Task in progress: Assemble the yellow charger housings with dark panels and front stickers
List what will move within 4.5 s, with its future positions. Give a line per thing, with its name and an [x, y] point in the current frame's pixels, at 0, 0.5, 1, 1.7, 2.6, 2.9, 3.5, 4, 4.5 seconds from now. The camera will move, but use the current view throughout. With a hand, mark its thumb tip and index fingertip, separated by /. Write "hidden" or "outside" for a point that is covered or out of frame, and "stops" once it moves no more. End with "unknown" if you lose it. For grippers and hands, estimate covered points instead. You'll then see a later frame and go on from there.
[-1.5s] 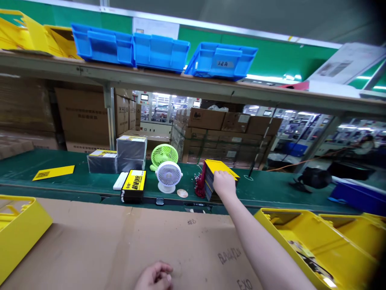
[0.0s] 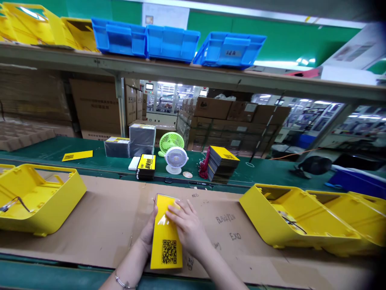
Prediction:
yellow charger housing: [39, 198] [39, 198] [39, 198] [39, 195] [172, 230] [187, 242] [187, 242] [192, 242] [190, 239]
yellow QR panel with dark back: [166, 232] [167, 225] [170, 226] [212, 220] [209, 196] [183, 186] [179, 191] [173, 199] [179, 203]
left hand: [156, 206]/[174, 210] [153, 204]/[171, 208] [159, 208]/[171, 208] [73, 194]/[56, 186] [146, 199]/[152, 184] [160, 190]/[162, 180] [161, 192]/[166, 187] [160, 195]/[168, 188] [162, 193]/[160, 195]

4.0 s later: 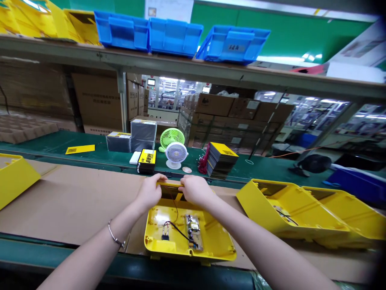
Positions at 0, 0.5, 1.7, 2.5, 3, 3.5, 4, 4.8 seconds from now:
yellow charger housing: [188, 227] [186, 225] [178, 206] [180, 203] [180, 203] [192, 207] [191, 202] [191, 202]
yellow QR panel with dark back: [172, 190] [177, 193] [179, 191] [180, 191] [180, 190] [194, 190] [179, 188] [179, 188]
yellow and black front sticker: [147, 156] [147, 156] [147, 156] [150, 155] [146, 158] [170, 205] [184, 246] [183, 236]
left hand: [160, 186]/[168, 179] [161, 184]/[160, 187] [155, 209]/[164, 191] [159, 160]/[157, 159] [140, 164]/[142, 162] [162, 170]/[157, 156] [186, 216]/[186, 204] [178, 213]/[194, 210]
right hand: [181, 187]/[184, 188] [163, 193]/[165, 195] [201, 211]/[198, 208] [196, 180]/[192, 177] [197, 179]/[192, 177] [201, 178]/[199, 173] [188, 200]/[187, 202] [194, 206]/[193, 201]

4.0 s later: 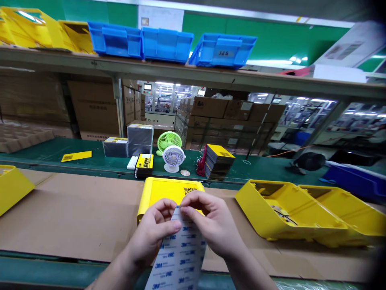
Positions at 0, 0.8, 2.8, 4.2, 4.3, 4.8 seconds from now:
yellow and black front sticker: [179, 254] [178, 242] [166, 216] [179, 196] stops
left hand: [181, 222]/[181, 209] [172, 219]/[190, 215] [141, 188]/[152, 174] [178, 215]/[178, 186] [171, 210]/[172, 183] [166, 201]/[161, 179]
right hand: [183, 206]/[182, 207] [189, 212]/[187, 206] [247, 241]/[262, 220] [206, 212]/[202, 198] [207, 212]/[203, 196] [194, 178]/[191, 180]

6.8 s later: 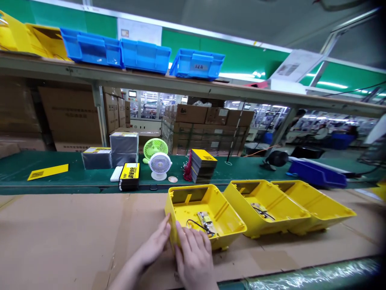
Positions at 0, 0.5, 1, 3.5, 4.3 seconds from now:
yellow charger housing: [205, 216] [222, 214] [256, 207] [254, 211] [254, 211]
yellow charger housing: [265, 208] [269, 205] [300, 199] [274, 204] [274, 204]
yellow charger housing: [314, 205] [309, 201] [331, 196] [302, 195] [302, 195]
yellow QR panel with dark back: [204, 155] [204, 155] [204, 155] [143, 245] [146, 238]
left hand: [170, 227]/[175, 222] [161, 227]/[163, 226] [161, 228]/[163, 227] unknown
right hand: [179, 247]/[176, 225] [206, 241]/[204, 222] [251, 225]/[254, 206] [150, 234]/[146, 224] [176, 240]/[164, 240]

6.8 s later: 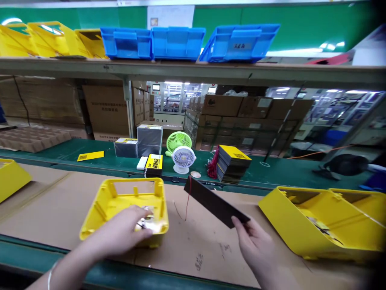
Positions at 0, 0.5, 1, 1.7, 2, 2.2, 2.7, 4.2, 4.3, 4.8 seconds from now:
yellow charger housing: [128, 211] [185, 237] [185, 237] [193, 237] [194, 235] [194, 236] [193, 236] [185, 218] stops
yellow QR panel with dark back: [216, 203] [218, 191] [180, 186] [179, 198] [178, 198] [180, 199] [179, 199] [184, 203] stops
left hand: [149, 227]/[151, 213] [165, 204]/[169, 197] [160, 184]/[163, 177] [163, 193]/[170, 187] [163, 190]/[168, 185] [166, 188]/[165, 193] [158, 194]/[163, 192] [169, 184]/[166, 183] [168, 184]/[166, 184] [160, 169]/[158, 167]
right hand: [234, 219]/[233, 214] [240, 198]/[237, 191] [200, 185]/[196, 179] [188, 198]/[178, 186] [185, 194]/[187, 193] [171, 196]/[179, 198] [180, 208]/[176, 209] [203, 192]/[200, 185] [202, 191]/[199, 185] [202, 186]/[199, 186]

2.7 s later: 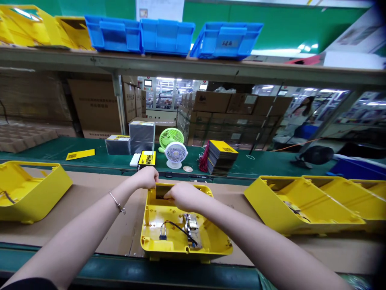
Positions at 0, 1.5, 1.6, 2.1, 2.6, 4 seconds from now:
yellow charger housing: [185, 224] [177, 208] [178, 208] [178, 208] [177, 208] [167, 207]
yellow and black front sticker: [148, 158] [148, 158] [148, 158] [149, 157] [144, 163] [182, 242]
left hand: [152, 188]/[156, 186] [161, 178]/[159, 177] [161, 178]/[159, 178] [153, 164]/[151, 162] [142, 171]/[145, 169] [175, 209]/[201, 213]
right hand: [173, 200]/[169, 201] [194, 184]/[191, 177] [193, 182]/[190, 178] [193, 178]/[191, 178] [193, 178]/[191, 178] [194, 202]/[191, 202]

